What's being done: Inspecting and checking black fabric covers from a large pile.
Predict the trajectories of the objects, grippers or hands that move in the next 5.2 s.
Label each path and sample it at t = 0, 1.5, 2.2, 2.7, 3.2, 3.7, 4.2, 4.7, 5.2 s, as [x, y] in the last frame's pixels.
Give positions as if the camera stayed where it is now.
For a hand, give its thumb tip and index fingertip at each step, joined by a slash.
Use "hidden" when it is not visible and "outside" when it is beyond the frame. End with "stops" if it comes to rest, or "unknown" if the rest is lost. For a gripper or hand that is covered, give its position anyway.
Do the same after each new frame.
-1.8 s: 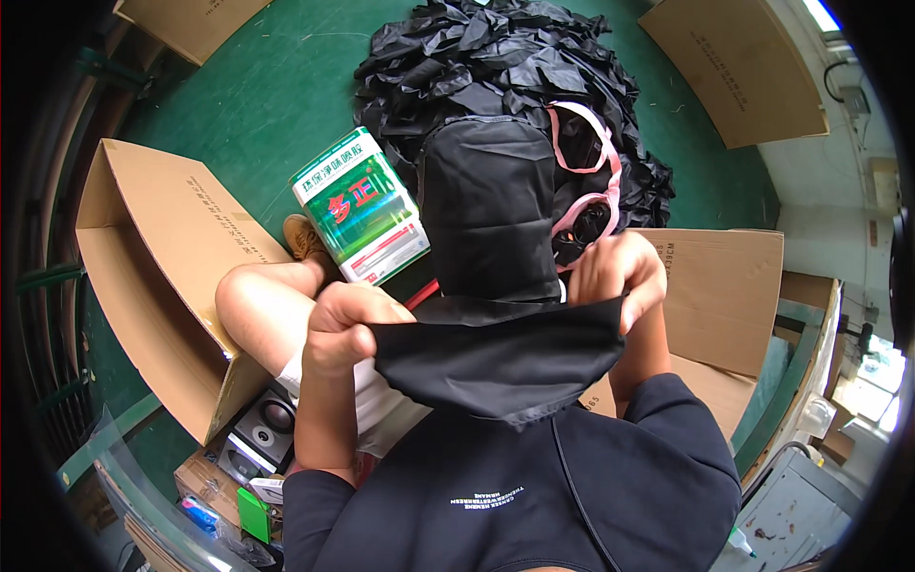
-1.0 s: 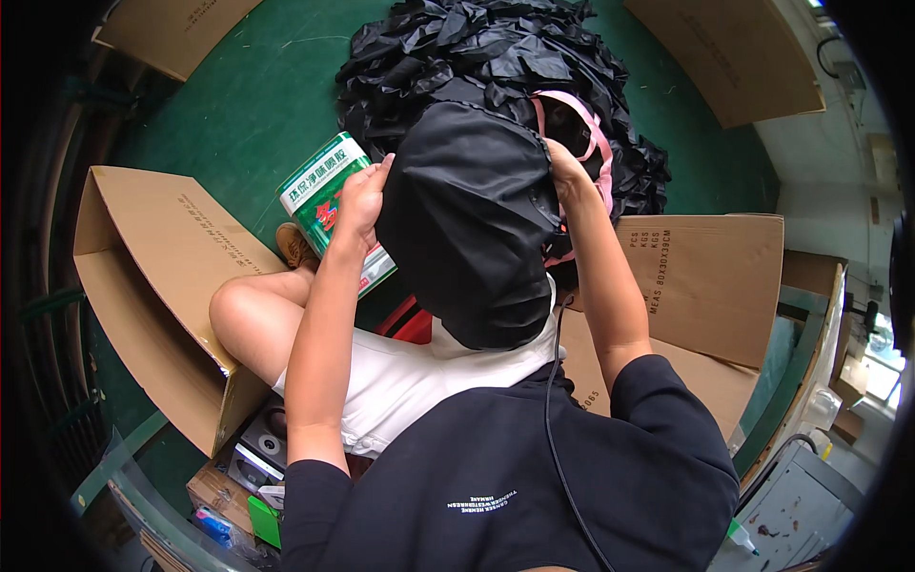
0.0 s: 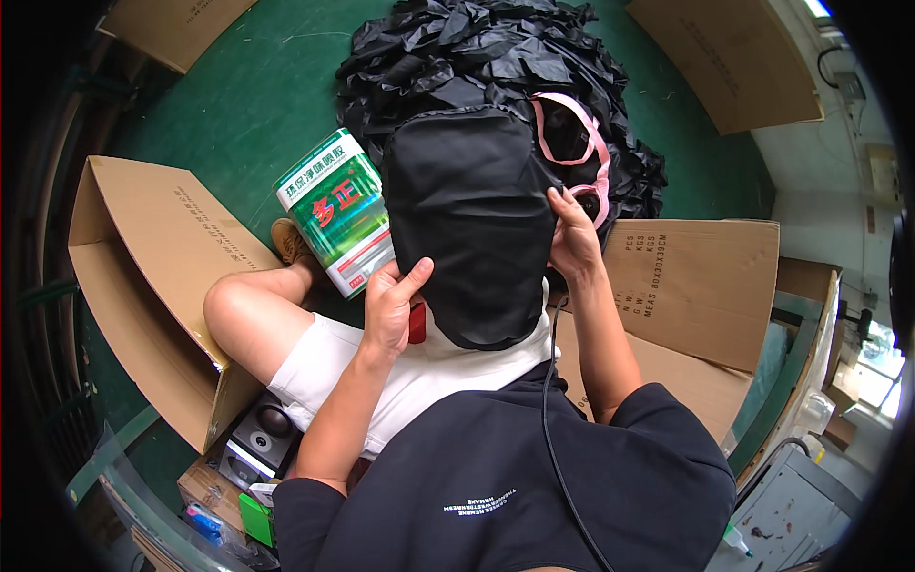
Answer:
black fabric cover: [469, 229] [492, 221] stops
black fabric cover: hidden hidden [587, 112] [378, 228] [411, 352] [382, 261] [438, 251] [427, 290] [468, 203]
left hand: [427, 262]/[435, 257] [370, 272]/[376, 273] [354, 253]/[358, 255] [298, 243]/[334, 207] [342, 282]/[386, 245] [322, 253]/[318, 219] [386, 237]/[373, 196] [290, 265]/[347, 230] [347, 170]/[383, 169]
right hand: [551, 194]/[535, 184] [512, 192]/[521, 183] [602, 106]/[611, 104] [434, 373]/[416, 358] [389, 264]/[365, 242] [447, 136]/[440, 153] [522, 138]/[496, 150] [561, 223]/[550, 211] [587, 141]/[570, 127]

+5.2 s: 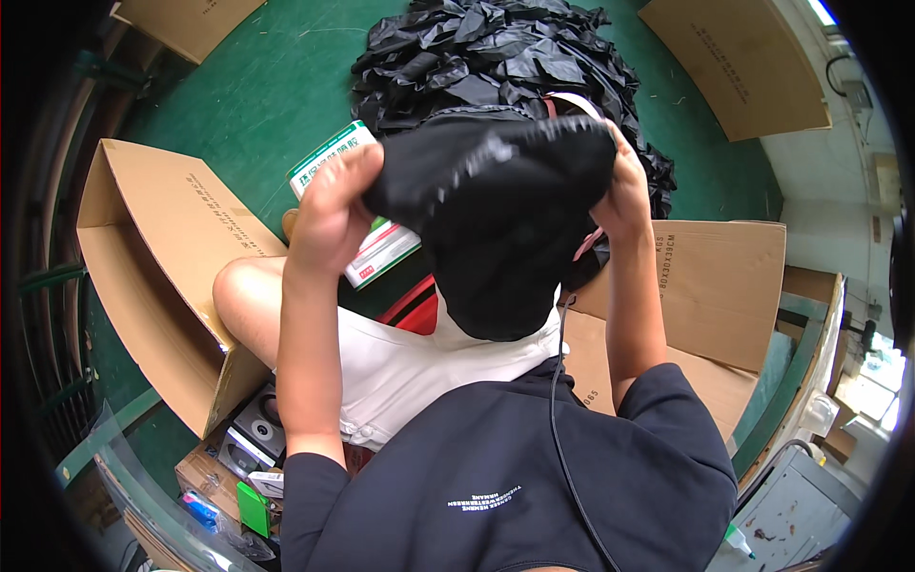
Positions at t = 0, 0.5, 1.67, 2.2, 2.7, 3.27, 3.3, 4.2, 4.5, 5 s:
black fabric cover: [489, 186] [475, 211] [477, 225] stops
black fabric cover: hidden hidden hidden hidden [577, 159] [656, 85] [650, 86] [397, 212] [413, 257] [448, 224]
left hand: [370, 150]/[404, 152] [404, 144]/[418, 153] [352, 229]/[357, 230] [274, 236]/[284, 230] [284, 231]/[292, 228] [400, 169]/[385, 126] [434, 165]/[405, 103] [399, 147]/[427, 165] [373, 218]/[344, 215] [390, 199]/[398, 165]
right hand: [603, 136]/[587, 122] [530, 152]/[522, 150] [546, 202]/[545, 205] [554, 204]/[553, 200] [605, 138]/[607, 141] [750, 118]/[786, 138] [751, 123]/[784, 138] [447, 186]/[423, 87] [466, 182]/[432, 175] [530, 124]/[490, 100]

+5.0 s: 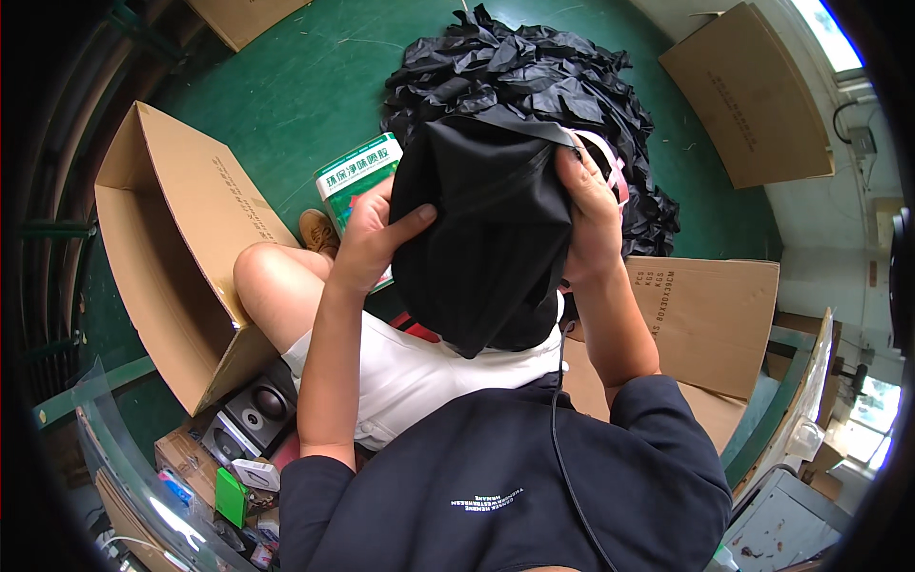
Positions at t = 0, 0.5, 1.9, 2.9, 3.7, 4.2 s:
black fabric cover: [483, 229] [485, 193] [516, 200] [509, 207] [510, 216] [507, 291]
left hand: [433, 201]/[439, 174] [320, 200]/[371, 179] [418, 140]/[416, 129] [415, 158]/[415, 142] [422, 224]/[409, 209] [388, 227]/[378, 217]
right hand: [565, 151]/[534, 127] [573, 187]/[554, 179] [559, 194]/[546, 178] [557, 218]/[546, 216] [537, 260]/[534, 264] [532, 212]/[532, 218]

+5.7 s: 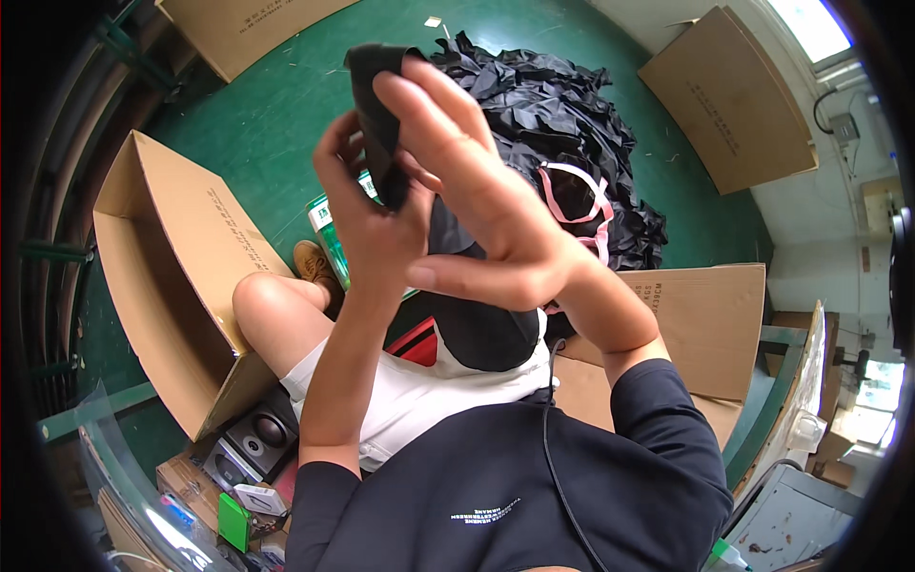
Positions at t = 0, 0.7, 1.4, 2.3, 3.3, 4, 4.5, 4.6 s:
black fabric cover: [380, 122] [355, 252] [371, 256] [356, 275] [488, 218] [481, 242] [477, 254] [474, 254]
left hand: [428, 163]/[356, 116] [227, 228]/[267, 185] [303, 262]/[311, 224] [227, 271]/[266, 242] [413, 135]/[429, 141] [399, 216]/[405, 220] [411, 273]/[402, 268] [405, 279]/[396, 273]
right hand: [419, 277]/[397, 84] [404, 208]/[390, 196] [419, 223]/[396, 211] [439, 216]/[418, 219] [553, 151]/[544, 144] [552, 227]/[543, 223] [528, 241]/[531, 235] [520, 249]/[526, 246]

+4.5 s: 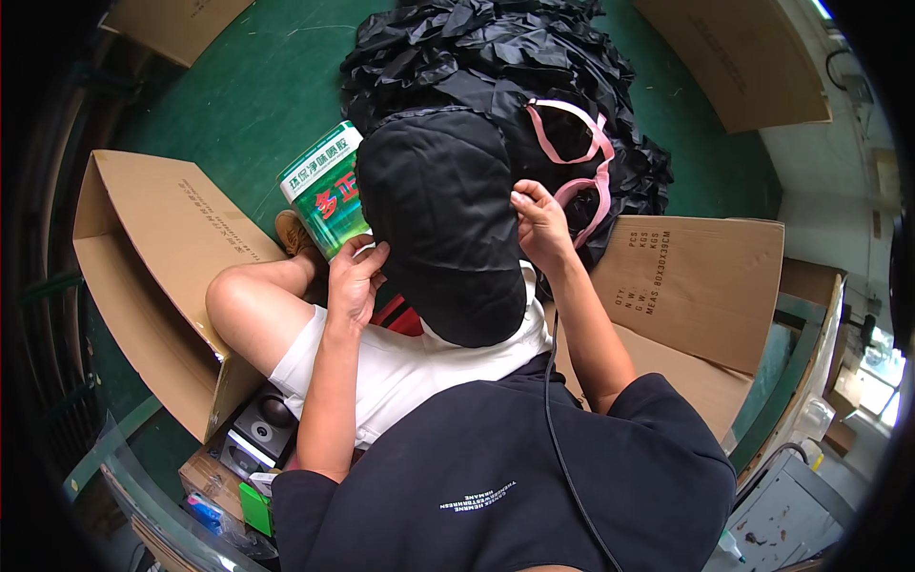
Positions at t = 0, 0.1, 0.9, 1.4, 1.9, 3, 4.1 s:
black fabric cover: hidden hidden [514, 116] [590, 94] [627, 339] [552, 356] [376, 337]
left hand: [384, 243]/[376, 237] [379, 250]/[370, 244] [354, 249]/[362, 243] [339, 243]/[346, 239] [534, 269]/[551, 247] [439, 260]/[427, 204] [214, 324]/[273, 294]
right hand: [514, 194]/[518, 186] [506, 203]/[512, 198] [528, 140]/[526, 140] [683, 124]/[692, 119] [770, 322]/[756, 305] [695, 348]/[677, 340] [571, 252]/[560, 246]

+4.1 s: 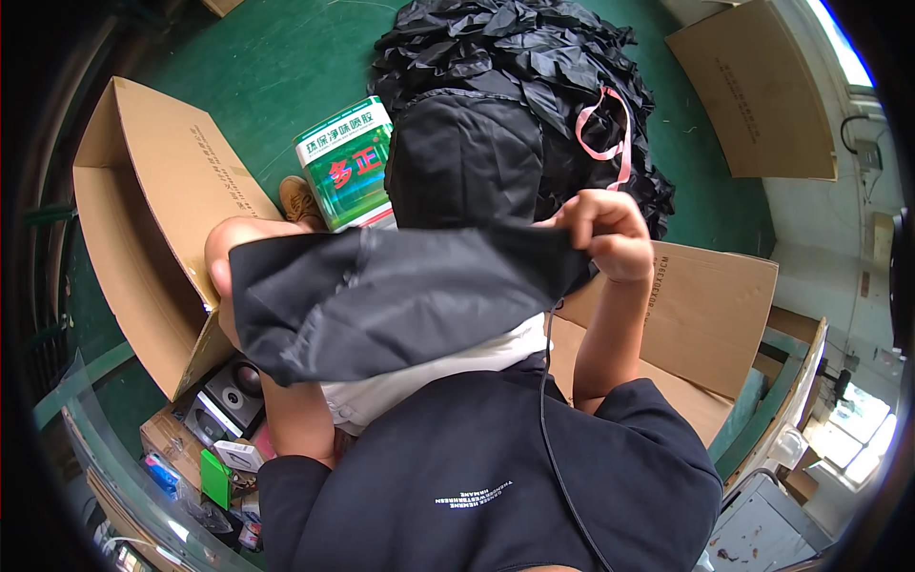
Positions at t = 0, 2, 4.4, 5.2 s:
black fabric cover: [400, 300] [484, 213] [468, 192] [471, 203]
left hand: [222, 260]/[293, 240] [348, 163]/[372, 172] [382, 127]/[397, 123] [389, 172]/[380, 159]
right hand: [595, 252]/[587, 244] [612, 183]/[590, 170] [541, 134]/[528, 132] [556, 166]/[537, 172]

